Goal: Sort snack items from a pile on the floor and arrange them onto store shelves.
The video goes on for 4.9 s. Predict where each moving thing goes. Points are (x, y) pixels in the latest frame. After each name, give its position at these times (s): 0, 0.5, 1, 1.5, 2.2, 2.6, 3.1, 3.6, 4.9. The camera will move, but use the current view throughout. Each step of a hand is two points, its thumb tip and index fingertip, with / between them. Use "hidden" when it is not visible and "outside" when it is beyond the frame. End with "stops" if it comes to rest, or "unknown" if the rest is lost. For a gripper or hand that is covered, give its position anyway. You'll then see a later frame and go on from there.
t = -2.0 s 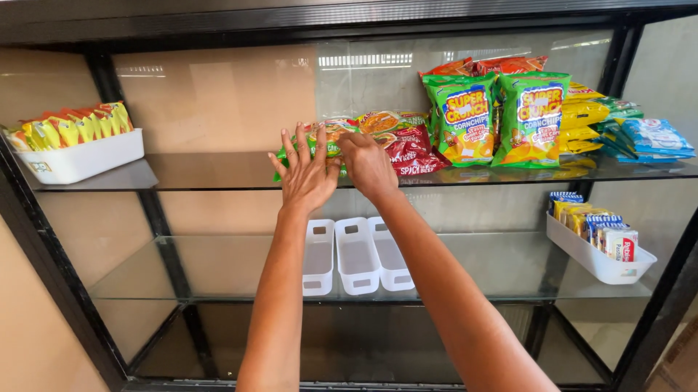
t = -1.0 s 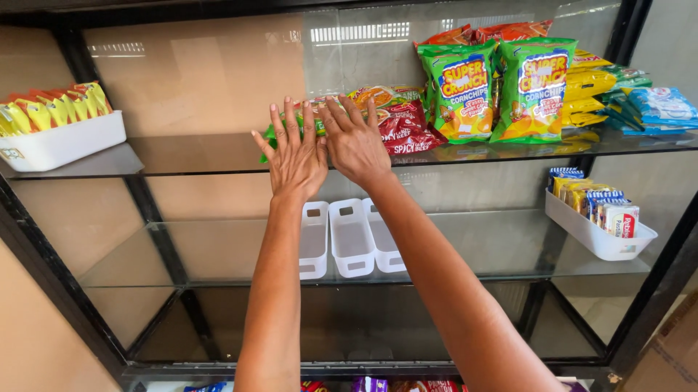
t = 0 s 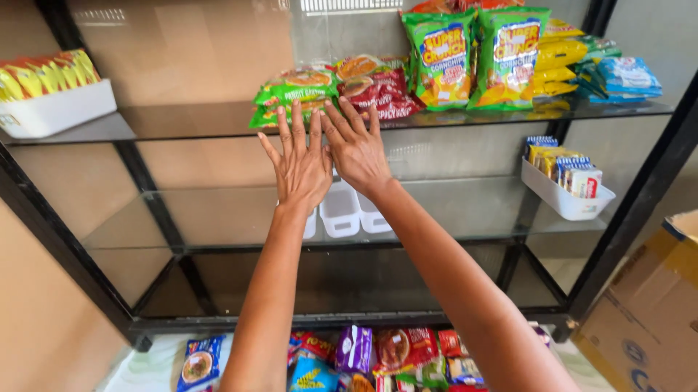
strip of orange Tang sachets: hidden outside outside outside outside (343, 358) (364, 322) (380, 313) (398, 323)
left hand: (324, 150)/(313, 109) (334, 221)/(326, 182) (348, 298)/(336, 264) (355, 384)/(361, 377) outside/(339, 386) (347, 319)/(345, 318) (340, 306)/(341, 309) (382, 305)/(383, 302) (380, 308)/(380, 329)
right hand: (328, 148)/(321, 112) (341, 219)/(335, 187) (352, 295)/(341, 265) (359, 380)/(367, 377) outside/(356, 381) (346, 343)/(346, 346) (366, 358)/(383, 322) (397, 308)/(402, 290) (418, 311)/(418, 329)

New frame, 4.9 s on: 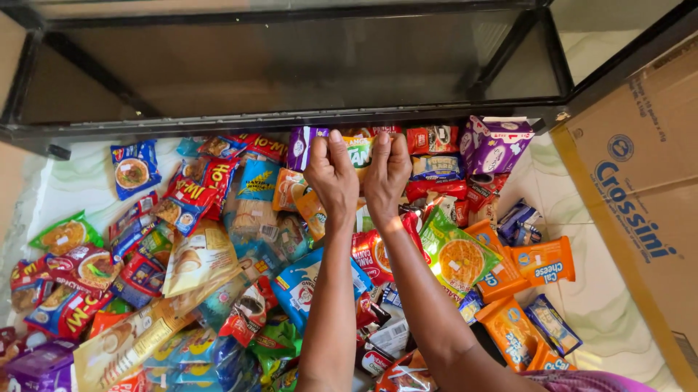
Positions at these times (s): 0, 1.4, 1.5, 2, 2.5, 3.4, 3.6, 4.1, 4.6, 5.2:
strip of orange Tang sachets: (357, 155) (404, 103) (405, 101) (388, 142) (375, 145) (369, 134) (366, 136) (363, 140) (339, 142) (325, 120)
left hand: (335, 134)/(337, 158) (387, 143)/(348, 86) (387, 159)/(360, 86) (372, 142)/(362, 125) (356, 132)/(355, 134) (365, 162)/(344, 125) (360, 182)/(359, 165) (351, 150)/(356, 156) (340, 134)/(340, 123) (317, 114)/(308, 88)
right hand: (385, 134)/(383, 155) (410, 115)/(442, 80) (414, 116)/(415, 93) (387, 157)/(386, 143) (386, 140)/(387, 137) (373, 131)/(371, 118) (372, 128)/(370, 119) (371, 138)/(370, 123) (379, 167)/(348, 149) (404, 188)/(369, 142)

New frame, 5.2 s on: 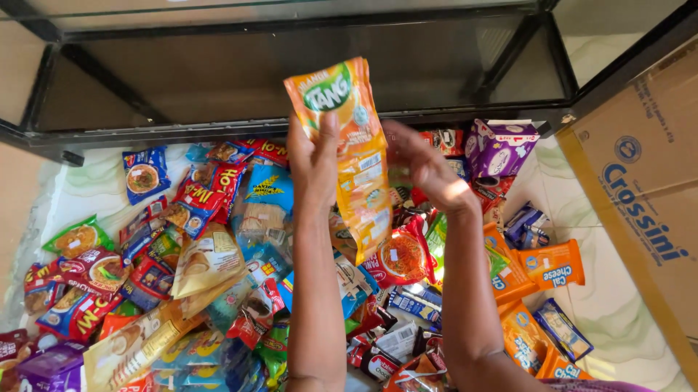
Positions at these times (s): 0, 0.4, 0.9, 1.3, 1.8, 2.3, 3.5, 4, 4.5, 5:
strip of orange Tang sachets: (336, 114) (369, 141) (372, 144) (385, 130) (363, 152) (364, 153) (363, 151) (396, 139) (361, 171) (367, 160)
left hand: (327, 112)/(318, 88) (368, 131)/(356, 112) (354, 135)/(349, 128) (350, 124)/(335, 119) (306, 129)/(352, 125) (359, 148)/(337, 130) (352, 142)/(342, 136) (329, 152)/(365, 168) (315, 148)/(355, 141) (371, 160)/(351, 140)
right hand: (410, 184)/(376, 141) (390, 130)/(392, 114) (398, 129)/(394, 123) (389, 117)/(388, 120) (379, 128)/(371, 135) (380, 143)/(389, 124) (373, 151)/(381, 130) (426, 111)/(419, 112) (367, 151)/(369, 150) (375, 144)/(365, 153)

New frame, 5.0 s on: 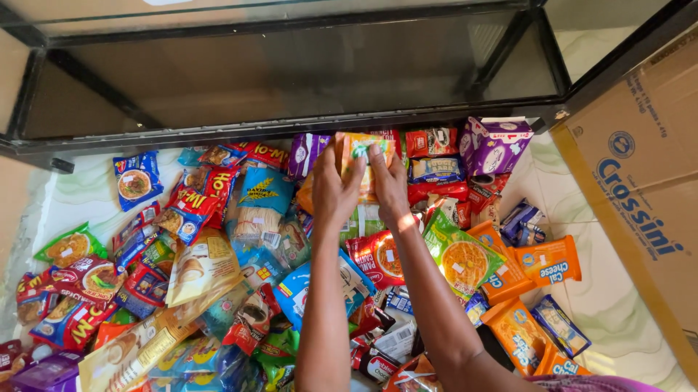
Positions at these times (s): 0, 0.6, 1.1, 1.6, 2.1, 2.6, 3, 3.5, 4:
strip of orange Tang sachets: (364, 163) (353, 163) (358, 162) (365, 164) (368, 159) (372, 167) (358, 173) (350, 181) (352, 175)
left hand: (369, 163)/(348, 143) (348, 148)/(339, 144) (370, 160)/(331, 148) (383, 177)/(348, 148) (387, 172)/(350, 139) (386, 179)/(350, 137) (357, 183)/(342, 141) (319, 186)/(328, 147) (356, 182)/(343, 147)
right hand: (372, 147)/(362, 155) (399, 136)/(377, 134) (423, 151)/(396, 137) (370, 168)/(379, 137) (373, 164)/(381, 138) (451, 145)/(412, 130) (387, 145)/(378, 131) (392, 147)/(380, 140) (386, 155)/(375, 141)

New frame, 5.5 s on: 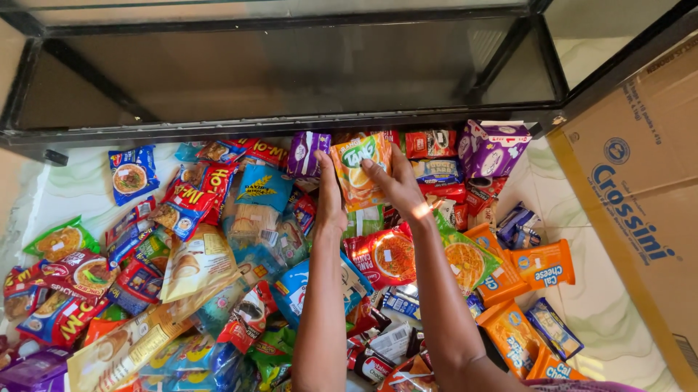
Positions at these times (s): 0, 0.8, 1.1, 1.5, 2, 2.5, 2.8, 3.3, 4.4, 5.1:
left hand: (317, 156)/(351, 147) (346, 158)/(333, 150) (365, 164)/(351, 149) (366, 164)/(343, 149) (375, 171)/(353, 149) (368, 156)/(333, 137) (344, 149)/(334, 156) (304, 155)/(334, 160) (373, 172)/(309, 126) (369, 167)/(342, 139)
right hand: (364, 161)/(370, 144) (364, 160)/(369, 142) (369, 165)/(370, 143) (371, 164)/(382, 147) (379, 171)/(377, 136) (375, 154)/(370, 144) (359, 159)/(379, 149) (384, 149)/(372, 159) (373, 174)/(396, 162) (368, 165)/(388, 130)

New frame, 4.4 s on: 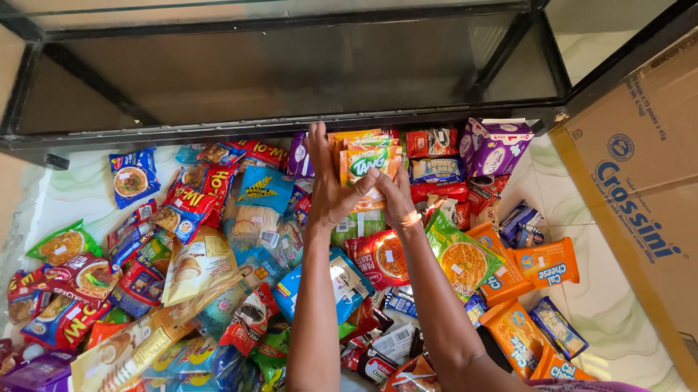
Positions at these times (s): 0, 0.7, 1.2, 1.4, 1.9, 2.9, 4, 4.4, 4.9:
strip of orange Tang sachets: (366, 169) (363, 159) (348, 166) (357, 168) (357, 169) (359, 143) outside outside outside
left hand: (374, 171)/(308, 126) (370, 166)/(343, 138) (352, 169)/(360, 159) (340, 165)/(351, 153) (331, 171)/(349, 162) (332, 136)/(331, 126) unknown
right hand: (374, 173)/(397, 160) (369, 164)/(388, 128) (352, 144)/(370, 109) (402, 120)/(386, 99) (427, 155)/(413, 137) (379, 135)/(374, 116) outside outside outside

